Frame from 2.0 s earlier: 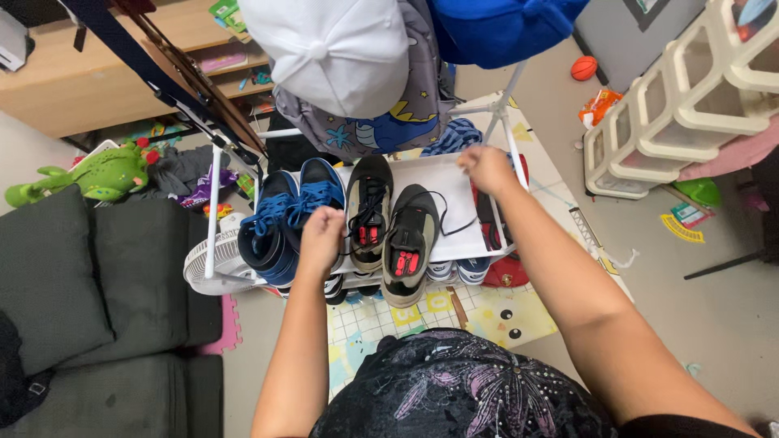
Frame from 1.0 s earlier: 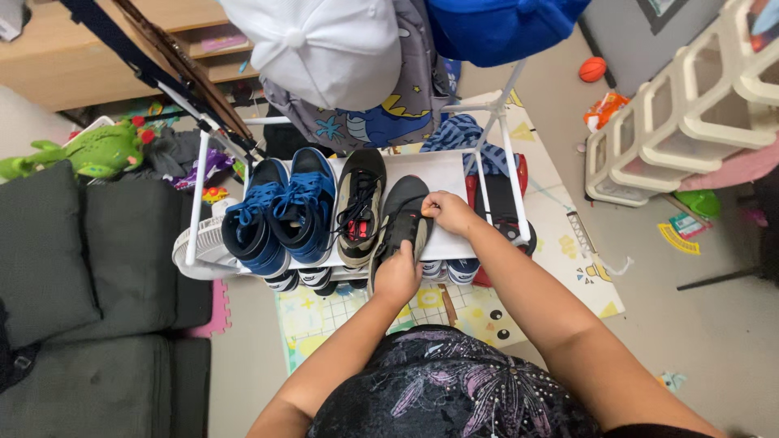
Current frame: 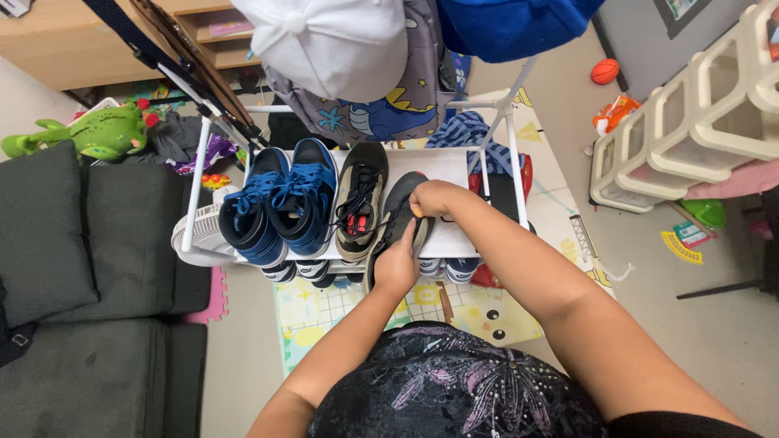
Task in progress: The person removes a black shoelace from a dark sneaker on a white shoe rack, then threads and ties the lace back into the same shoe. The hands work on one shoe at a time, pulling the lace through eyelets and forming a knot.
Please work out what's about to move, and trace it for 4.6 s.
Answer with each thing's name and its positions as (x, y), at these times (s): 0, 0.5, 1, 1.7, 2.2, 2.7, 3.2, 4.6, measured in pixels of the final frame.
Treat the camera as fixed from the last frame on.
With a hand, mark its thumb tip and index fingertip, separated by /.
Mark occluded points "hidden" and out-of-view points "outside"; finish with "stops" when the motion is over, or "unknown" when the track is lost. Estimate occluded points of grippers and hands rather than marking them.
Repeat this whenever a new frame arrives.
black shoelace: (399, 213) (403, 212) (397, 213) (398, 212) (407, 205) (442, 239) (418, 229) (411, 217)
left hand: (411, 259)/(411, 219) (411, 259)/(413, 218) (412, 255)/(409, 222) (412, 253)/(402, 227) (418, 237)/(407, 213) (400, 224)/(390, 205) (380, 225)/(390, 208) (422, 239)/(408, 220)
right hand: (428, 212)/(422, 216) (424, 212)/(422, 211) (420, 226)/(412, 219) (423, 225)/(417, 224) (389, 293)/(377, 291) (438, 186)/(434, 176) (419, 212)/(421, 213) (420, 223)/(426, 224)

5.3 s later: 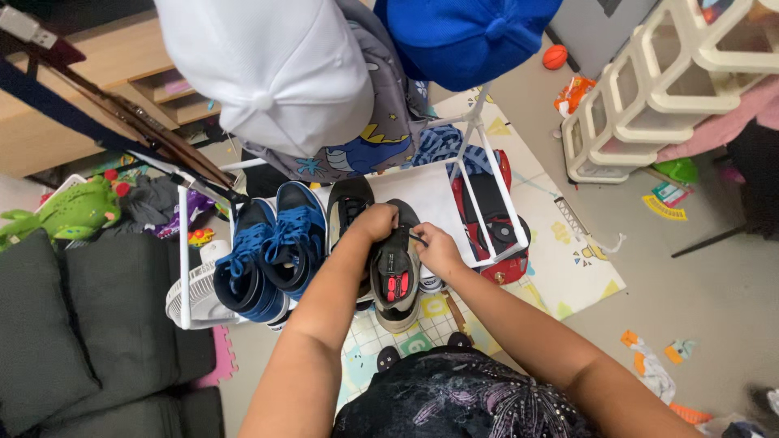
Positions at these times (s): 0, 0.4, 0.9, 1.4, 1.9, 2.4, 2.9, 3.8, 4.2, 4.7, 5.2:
dark grey and beige sneaker: (394, 262) (397, 260) (421, 247) (421, 255) (410, 257) (421, 258) (425, 259) (430, 266) (430, 266) (430, 266) (425, 258)
black shoelace: (409, 234) (405, 226) (416, 215) (413, 223) (398, 230) (413, 225) (417, 228) (432, 222) (440, 221) (436, 215) (424, 204)
left hand: (393, 223)/(393, 223) (390, 219)/(393, 217) (412, 222)/(411, 218) (408, 218)/(407, 217) (395, 222)/(396, 225) (399, 229)/(398, 223) (407, 244)/(392, 243) (326, 170)/(335, 176) (376, 171)/(378, 165) (375, 183)/(371, 175) (400, 231)/(393, 234)
right hand: (416, 243)/(416, 230) (415, 234)/(412, 231) (434, 217)/(433, 215) (420, 229)/(424, 229) (406, 236)/(411, 234) (432, 224)/(430, 230) (446, 222)/(447, 227) (522, 130)/(511, 132) (519, 135)/(509, 131) (446, 181)/(461, 155) (423, 232)/(442, 224)

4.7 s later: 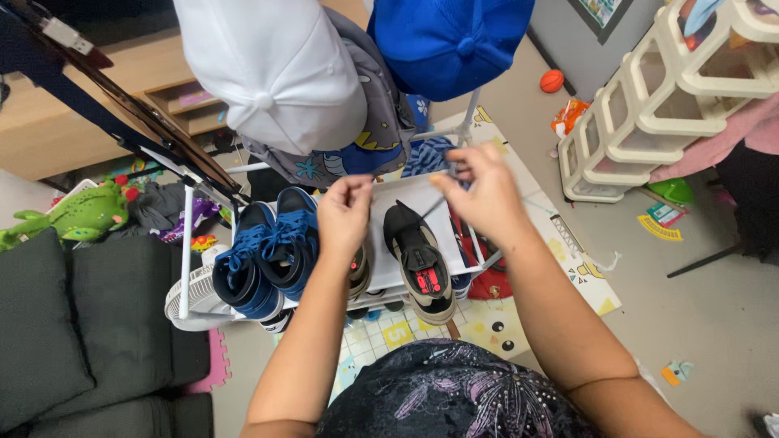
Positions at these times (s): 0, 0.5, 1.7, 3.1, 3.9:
dark grey and beige sneaker: (419, 260) (420, 262) (405, 253) (406, 246) (406, 246)
black shoelace: (427, 214) (420, 210) (411, 226) (403, 207) (394, 230)
left hand: (371, 184)/(368, 177) (398, 236)/(390, 239) (381, 258)/(387, 266) (389, 187)/(382, 182) (338, 227)/(319, 201)
right hand: (436, 182)/(450, 159) (417, 235)/(437, 229) (423, 226)/(428, 230) (413, 194)/(408, 185) (463, 204)/(466, 200)

